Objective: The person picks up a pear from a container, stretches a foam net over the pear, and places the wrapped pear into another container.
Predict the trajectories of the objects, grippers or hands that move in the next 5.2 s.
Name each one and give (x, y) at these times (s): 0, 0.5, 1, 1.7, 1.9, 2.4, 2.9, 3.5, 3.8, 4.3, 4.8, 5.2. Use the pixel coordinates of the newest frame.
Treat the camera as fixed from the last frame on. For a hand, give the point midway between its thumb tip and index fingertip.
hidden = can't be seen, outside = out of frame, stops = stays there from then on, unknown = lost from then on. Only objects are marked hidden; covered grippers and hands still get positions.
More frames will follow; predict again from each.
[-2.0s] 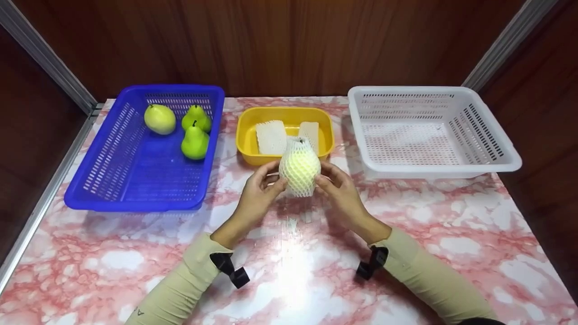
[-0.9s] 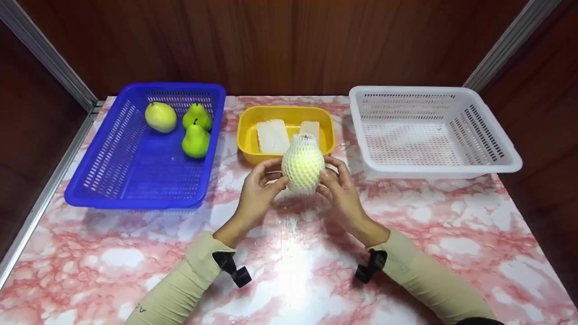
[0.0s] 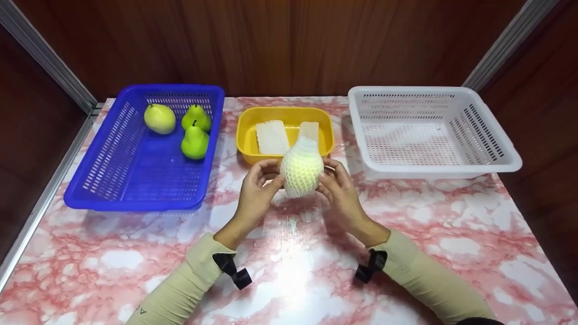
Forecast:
pale yellow-green pear: (302, 169) (303, 173) (302, 172) (301, 174) (301, 174) (302, 175) (302, 176) (308, 179) (313, 174) (333, 154) (373, 112) (391, 82)
white foam net sleeve: (303, 166) (304, 171) (303, 169) (302, 171) (302, 171) (302, 172) (303, 173) (309, 177) (315, 170) (335, 150) (376, 108) (393, 78)
left hand: (288, 166) (298, 171) (290, 167) (296, 169) (291, 167) (297, 167) (298, 170) (303, 173) (307, 165) (309, 140) (341, 147) (369, 151)
right hand: (323, 165) (316, 164) (321, 165) (316, 164) (318, 165) (314, 171) (313, 174) (316, 176) (322, 168) (344, 145) (384, 103) (398, 74)

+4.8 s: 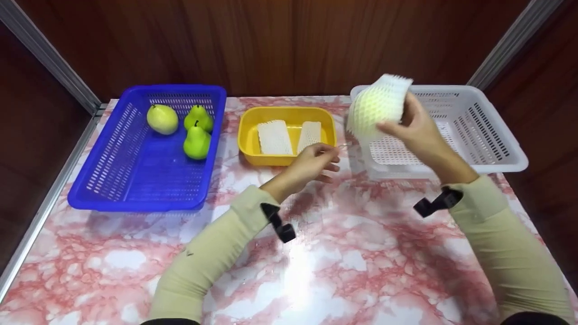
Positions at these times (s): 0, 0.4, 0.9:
pale yellow-green pear: (376, 111) (393, 81) (392, 75)
white foam net sleeve: (378, 107) (396, 77) (394, 72)
left hand: (343, 147) (372, 151) (377, 157)
right hand: (387, 102) (401, 73) (397, 68)

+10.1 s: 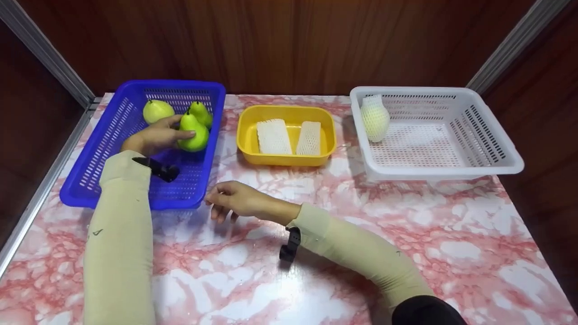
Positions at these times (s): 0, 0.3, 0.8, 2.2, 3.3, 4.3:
green pear: (192, 135) (186, 128) (187, 124) (277, 174) (299, 212) (297, 204)
left hand: (200, 125) (193, 116) (192, 112) (286, 165) (301, 208) (297, 199)
right hand: (212, 199) (225, 188) (247, 166) (287, 170) (308, 208) (305, 200)

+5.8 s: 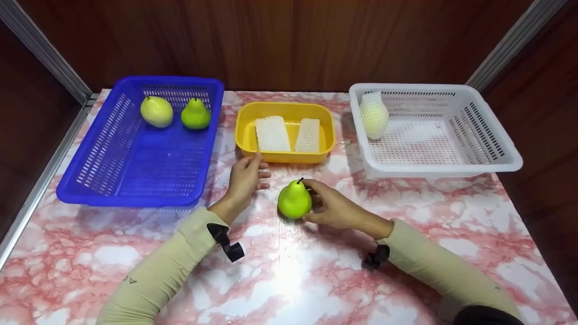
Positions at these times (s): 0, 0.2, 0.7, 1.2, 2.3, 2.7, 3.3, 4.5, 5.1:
left hand: (267, 153) (267, 152) (268, 151) (270, 152) (270, 150) (270, 152) (270, 151) (270, 152) (279, 147)
right hand: (305, 196) (312, 190) (323, 161) (326, 121) (310, 127) (313, 140) (311, 126) (328, 129) (329, 134)

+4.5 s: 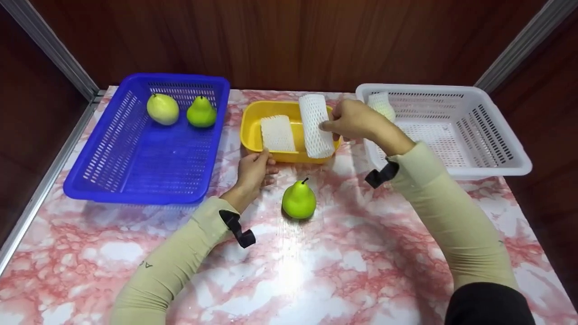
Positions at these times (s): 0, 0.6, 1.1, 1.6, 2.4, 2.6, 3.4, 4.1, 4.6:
white foam net sleeve: (316, 125) (315, 126) (307, 139) (309, 149) (296, 158) (295, 159) (317, 153) (308, 177) (303, 185)
left hand: (275, 151) (284, 146) (303, 144) (302, 146) (305, 148) (306, 150) (300, 146) (296, 171) (293, 182)
right hand: (334, 129) (335, 134) (324, 141) (332, 144) (319, 146) (325, 141) (324, 146) (314, 171) (314, 179)

